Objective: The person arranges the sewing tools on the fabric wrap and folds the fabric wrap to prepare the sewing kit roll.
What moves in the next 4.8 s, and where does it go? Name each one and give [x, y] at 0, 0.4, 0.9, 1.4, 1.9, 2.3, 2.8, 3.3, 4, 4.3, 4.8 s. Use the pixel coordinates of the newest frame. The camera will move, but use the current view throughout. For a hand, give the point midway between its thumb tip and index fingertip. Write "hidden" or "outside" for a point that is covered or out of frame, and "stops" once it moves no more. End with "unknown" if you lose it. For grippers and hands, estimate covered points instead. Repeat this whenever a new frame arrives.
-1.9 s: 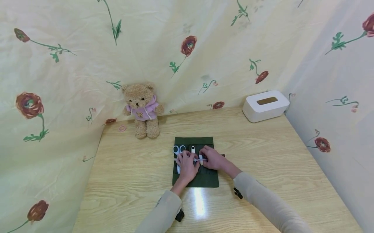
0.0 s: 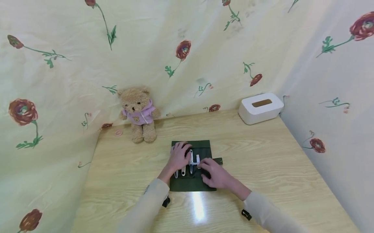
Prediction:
left hand: [197, 149] [201, 147] [200, 148] [194, 149] [187, 156] [182, 162] [183, 168] [183, 176] [184, 181] stops
right hand: [206, 171] [202, 188] [202, 193] [211, 193] [217, 187] [221, 182] [225, 174] [226, 173] [226, 175] [226, 174] [222, 178]

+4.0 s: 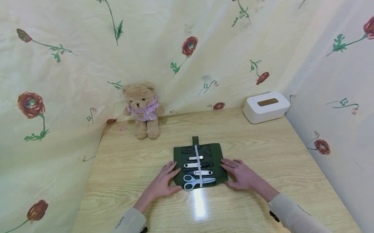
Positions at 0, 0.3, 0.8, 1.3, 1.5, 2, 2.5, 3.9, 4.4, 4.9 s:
dark green fabric wrap with sewing tools: [199, 166] [199, 165] [199, 166] [199, 165] [199, 164] [199, 160] [198, 159] [199, 159] [198, 158] [198, 155]
left hand: [187, 178] [186, 179] [188, 180] [189, 182] [189, 182] [184, 169] [184, 165] [192, 169] [192, 166] [189, 160]
right hand: [229, 174] [229, 173] [225, 176] [225, 173] [225, 172] [228, 164] [226, 159] [220, 167] [220, 163] [220, 155]

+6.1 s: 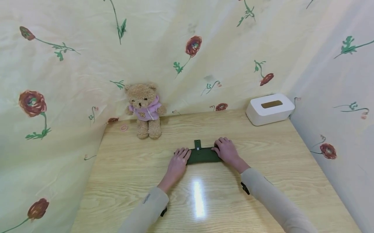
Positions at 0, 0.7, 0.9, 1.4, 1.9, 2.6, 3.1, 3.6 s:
left hand: [194, 155] [203, 162] [203, 162] [202, 162] [196, 159] [198, 159] [199, 162] [201, 164]
right hand: [220, 148] [217, 147] [209, 141] [206, 142] [205, 147] [206, 154] [206, 160] [206, 163]

